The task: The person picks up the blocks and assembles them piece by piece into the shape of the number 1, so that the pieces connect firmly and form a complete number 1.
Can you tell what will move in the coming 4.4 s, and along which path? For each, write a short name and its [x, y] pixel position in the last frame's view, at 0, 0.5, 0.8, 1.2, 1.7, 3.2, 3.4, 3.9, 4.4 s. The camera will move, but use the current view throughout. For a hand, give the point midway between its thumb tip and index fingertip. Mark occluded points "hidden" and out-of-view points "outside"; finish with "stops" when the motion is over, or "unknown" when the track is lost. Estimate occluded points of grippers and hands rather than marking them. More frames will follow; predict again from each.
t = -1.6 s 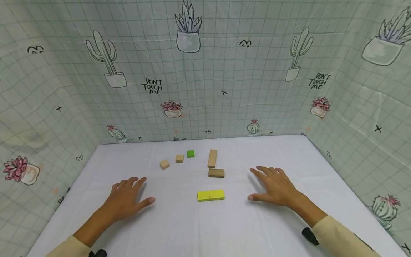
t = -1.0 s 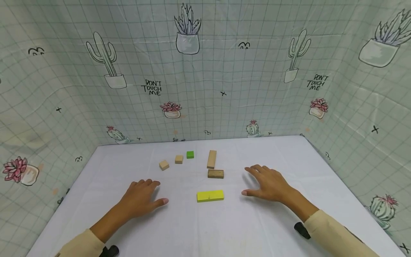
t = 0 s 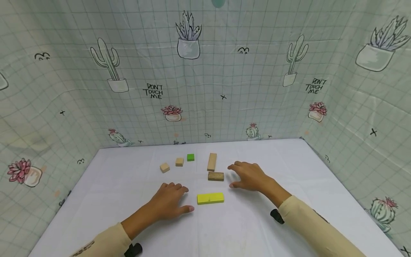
long yellow block: [211, 198] [211, 198] [211, 198] [211, 198] [211, 198] [206, 201] [204, 201] [199, 202] [193, 201]
left hand: [193, 199] [201, 200] [203, 200] [203, 200] [204, 201] [199, 201] [196, 202] [191, 202] [186, 202]
right hand: [230, 177] [225, 176] stops

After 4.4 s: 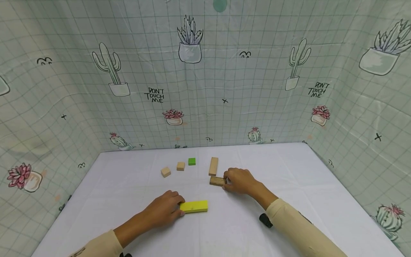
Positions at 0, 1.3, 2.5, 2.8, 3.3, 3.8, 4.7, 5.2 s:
long yellow block: [194, 206] [181, 210] [181, 215] [184, 216] stops
left hand: [187, 207] [175, 212] [175, 215] [177, 215] [180, 217] stops
right hand: [225, 183] [225, 183] [225, 184] [226, 186] [225, 188] [225, 190] [225, 194] [222, 180]

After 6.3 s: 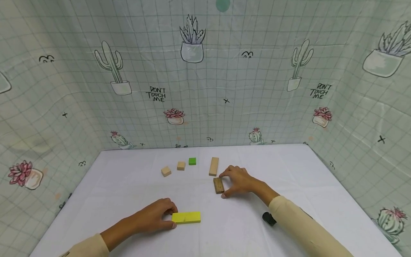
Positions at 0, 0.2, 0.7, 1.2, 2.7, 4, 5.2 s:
dark brown wooden block: [218, 186] [218, 186] [218, 186] [216, 189] [208, 190] [200, 195] [195, 197]
right hand: [221, 186] [221, 186] [221, 187] [219, 188] [211, 191] [204, 195] [198, 198]

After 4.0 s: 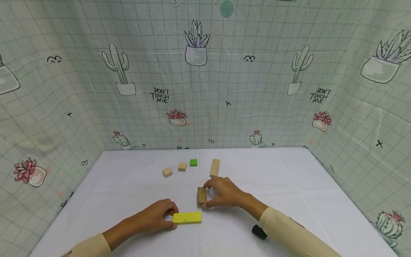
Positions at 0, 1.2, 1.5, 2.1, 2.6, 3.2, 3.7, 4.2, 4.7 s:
dark brown wooden block: [202, 196] [196, 197] [194, 198] [193, 201] [192, 201] stops
right hand: [205, 196] [199, 198] [197, 198] [196, 200] stops

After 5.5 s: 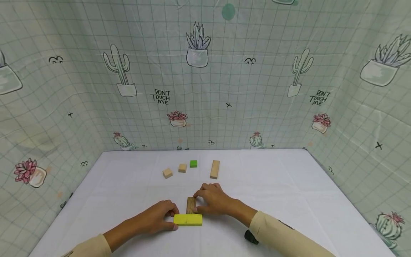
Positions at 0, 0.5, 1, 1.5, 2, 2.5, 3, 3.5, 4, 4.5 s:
right hand: [195, 202] [195, 202] [194, 203] [195, 202] [200, 193] [207, 180] [212, 172] [215, 168] stops

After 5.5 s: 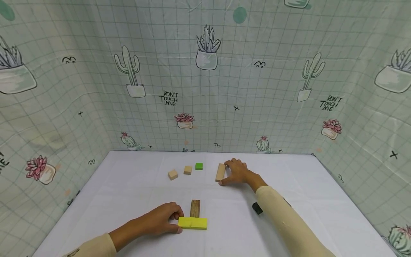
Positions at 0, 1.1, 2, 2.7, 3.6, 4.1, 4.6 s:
long light wooden block: [220, 173] [214, 175] [208, 180] [205, 182] [201, 184] [199, 186] [196, 188]
right hand: [223, 172] [217, 175] [210, 179] [208, 180] [204, 182] [202, 184] [199, 186]

